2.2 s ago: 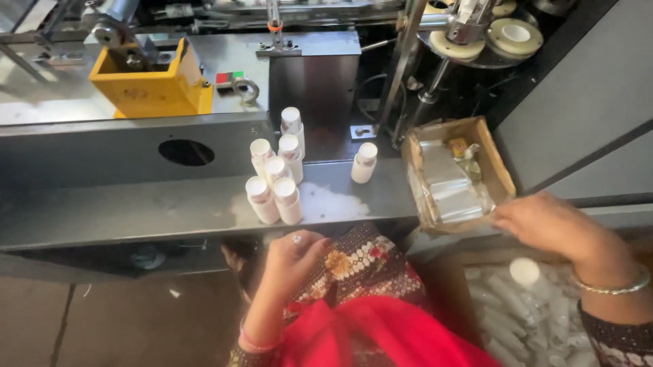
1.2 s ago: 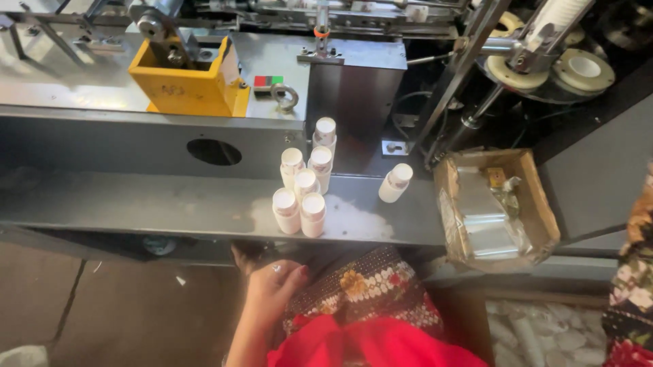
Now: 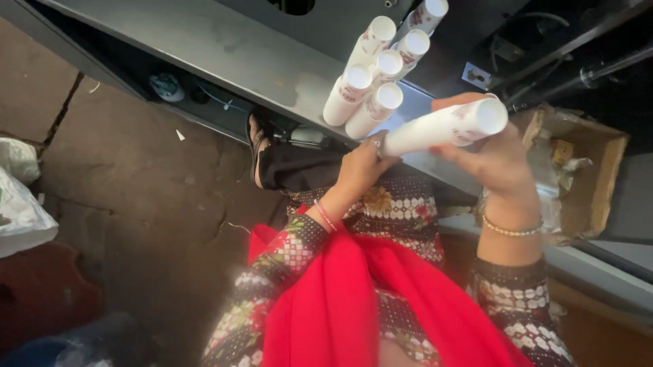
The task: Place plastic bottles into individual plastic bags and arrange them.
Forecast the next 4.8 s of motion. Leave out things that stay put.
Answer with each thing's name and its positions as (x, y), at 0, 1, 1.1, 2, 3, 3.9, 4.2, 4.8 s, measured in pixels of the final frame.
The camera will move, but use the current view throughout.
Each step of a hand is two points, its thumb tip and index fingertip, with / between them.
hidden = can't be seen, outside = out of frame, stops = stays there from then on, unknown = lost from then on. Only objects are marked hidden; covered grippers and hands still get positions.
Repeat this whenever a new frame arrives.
white paper cup stack: (471, 121) (461, 100) (451, 96) (438, 92) stops
white paper cup stack: (413, 137) (408, 125) (401, 127) (424, 135) (413, 113) (401, 117) stops
clear plastic bag: hidden hidden hidden hidden hidden hidden (544, 184) (463, 196)
left hand: (399, 160)/(386, 134) (395, 134)/(394, 153) (394, 133)/(394, 158) (389, 143)/(385, 155) (395, 125)/(390, 145) (470, 205)/(474, 200) (473, 201)/(475, 193) (439, 170)/(438, 159)
right hand: (435, 150)/(448, 112) (412, 131)/(428, 102) (408, 128)/(427, 96) (420, 151)/(435, 120) (425, 110)/(443, 77) (527, 157)/(534, 148) (533, 155)/(536, 152) (482, 190)/(479, 186)

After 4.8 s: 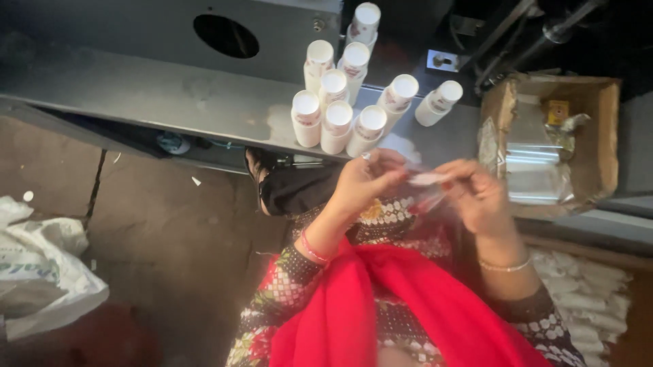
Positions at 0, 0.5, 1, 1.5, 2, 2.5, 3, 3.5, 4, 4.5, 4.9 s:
white paper cup stack: (396, 99) (401, 107) (388, 135) (388, 135) (388, 135) (383, 182) (385, 226) (504, 218) hidden hidden hidden
clear plastic bag: (431, 194) (387, 221) (404, 206) (382, 230) (412, 182) (401, 183) (395, 210) (505, 218) hidden hidden hidden
clear plastic bag: hidden hidden hidden hidden hidden hidden hidden hidden hidden (497, 140) (384, 204)
left hand: (400, 174)/(400, 162) (378, 199)/(374, 198) (384, 197)/(394, 179) (378, 199)/(381, 200) (381, 179)/(389, 181) (362, 166)/(363, 164) (398, 204)/(401, 182) (394, 185)/(398, 182) (379, 174)/(381, 176) (399, 167)/(404, 169) (371, 167)/(373, 165)
right hand: (447, 184)/(443, 181) (397, 119)/(405, 101) (397, 194)/(397, 172) (388, 196)/(388, 197) (416, 148)/(420, 152) (387, 156)/(386, 150) (420, 160)/(425, 157) (500, 218)/(512, 212) (514, 136)/(514, 126) (521, 155)/(519, 151) (406, 190)/(405, 188)

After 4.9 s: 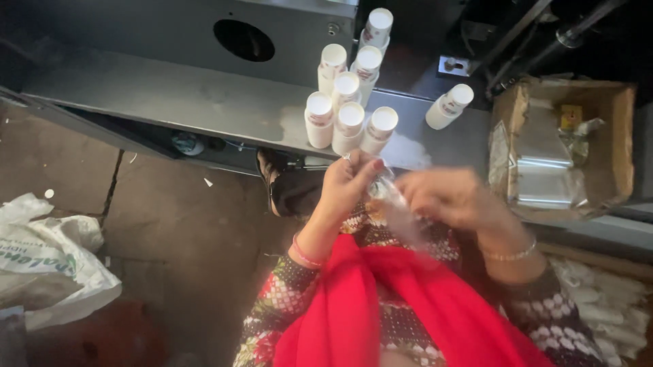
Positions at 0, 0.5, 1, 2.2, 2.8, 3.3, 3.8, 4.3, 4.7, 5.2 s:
white paper cup stack: (366, 69) (392, 81) (409, 139) (409, 139) (390, 208) (402, 246) (570, 282) hidden hidden hidden
clear plastic bag: (396, 206) (387, 223) (405, 226) (446, 156) (389, 218) (399, 250) (570, 282) hidden hidden hidden
clear plastic bag: hidden hidden hidden hidden hidden hidden hidden hidden (486, 182) (410, 212)
left hand: (383, 168)/(386, 167) (385, 196)/(377, 200) (390, 210)/(404, 200) (396, 152)/(402, 150) (382, 156)/(384, 151) (422, 224)/(422, 205) (405, 187)/(407, 188) (394, 184)/(396, 186) (425, 169)/(428, 165) (395, 183)/(385, 191)
right hand: (419, 191)/(418, 190) (389, 91)/(397, 71) (433, 158)/(442, 144) (428, 116)/(428, 116) (401, 160)/(401, 157) (425, 212)/(435, 200) (570, 208)/(581, 212) (542, 146)/(541, 133) (502, 183)/(500, 180) (412, 73)/(413, 66)

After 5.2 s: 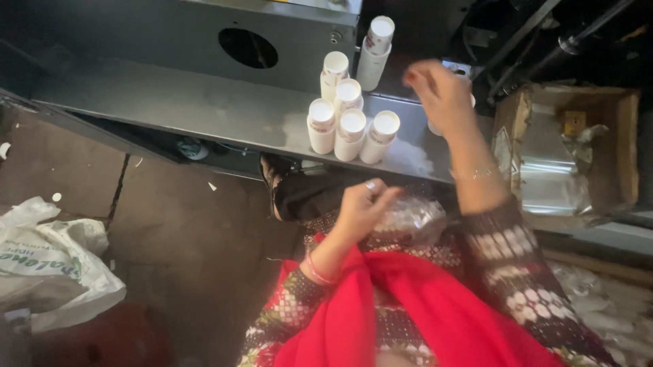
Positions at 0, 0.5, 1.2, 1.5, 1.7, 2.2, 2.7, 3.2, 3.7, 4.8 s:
white paper cup stack: (374, 52) (397, 93) (404, 146) (404, 146) (404, 146) (404, 146) (403, 158) (401, 241) (396, 257) hidden
clear plastic bag: (410, 218) (412, 238) (422, 219) (445, 245) (470, 267) (473, 183) (430, 140) (399, 233) (396, 256) hidden
left hand: (394, 189)/(385, 197) (392, 208)/(391, 204) (394, 206)/(406, 186) (389, 204)/(392, 201) (396, 211)/(396, 222) (403, 170)/(409, 166) (378, 168)/(380, 167) (390, 169)/(394, 166) (426, 227)/(419, 215) (407, 185)/(412, 187)
right hand: (410, 81)/(412, 74) (379, 121)/(395, 87) (401, 206)/(398, 189) (409, 210)/(407, 206) (408, 213)/(408, 214) (439, 143)/(436, 133) (405, 156)/(406, 150) (400, 192)/(398, 191) (423, 236)/(429, 226) (560, 137)/(556, 126)

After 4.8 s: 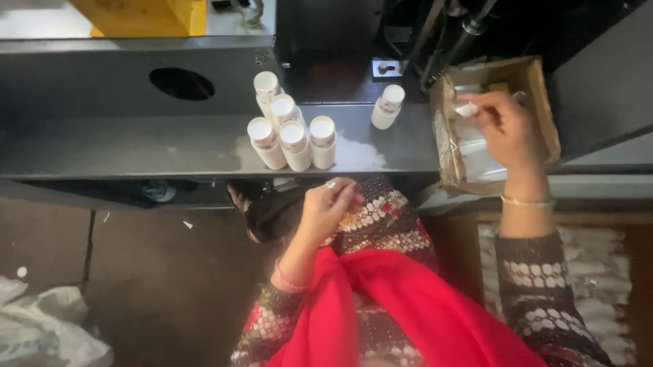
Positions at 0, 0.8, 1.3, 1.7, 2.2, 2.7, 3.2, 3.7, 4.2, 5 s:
white paper cup stack: (286, 110) (272, 114) (333, 118) (333, 157) (333, 157) (333, 157) (338, 165) (351, 239) (340, 264) hidden
white paper cup stack: (322, 142) (322, 142) (322, 142) (322, 142) (322, 142) (322, 142) (322, 142) (322, 142) (322, 142) (310, 154)
clear plastic bag: (471, 120) (378, 231) (352, 238) (365, 246) (345, 233) (359, 235) (345, 170) (353, 245) (341, 263) hidden
left hand: (352, 187)/(357, 187) (329, 200)/(321, 205) (323, 205)/(320, 203) (338, 223)/(342, 209) (326, 213)/(330, 204) (350, 231)/(346, 228) (318, 172)/(322, 170) (328, 180)/(330, 174) (358, 232)/(353, 213) (281, 184)/(282, 181)
right hand: (476, 114)/(470, 105) (278, 120)/(272, 109) (329, 125)/(329, 109) (367, 167)/(360, 154) (343, 223)/(345, 225) (340, 198)/(343, 196) (343, 144)/(338, 144) (339, 181)/(340, 181) (353, 234)/(355, 227) (293, 167)/(291, 152)

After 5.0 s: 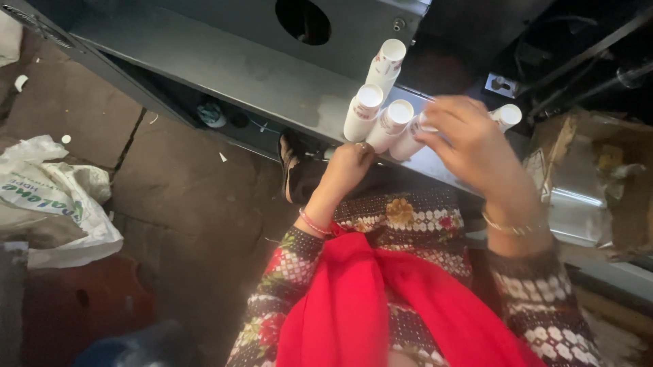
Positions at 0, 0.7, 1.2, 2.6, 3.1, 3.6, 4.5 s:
white paper cup stack: (386, 64) (386, 64) (386, 64) (444, 148) (447, 138) stops
clear plastic bag: hidden hidden hidden hidden hidden (598, 133) (468, 191)
left hand: (372, 155)/(373, 152) (372, 156)/(371, 156) (375, 163)/(373, 162) (398, 161)/(398, 165) (388, 165)/(389, 162) (395, 167)/(398, 164) (433, 181)/(429, 176)
right hand: (422, 140)/(430, 124) (421, 129)/(428, 119) (409, 61)/(413, 45) (462, 148)/(470, 137) (583, 133)/(579, 130) (589, 147)/(589, 140) (436, 189)/(429, 179)

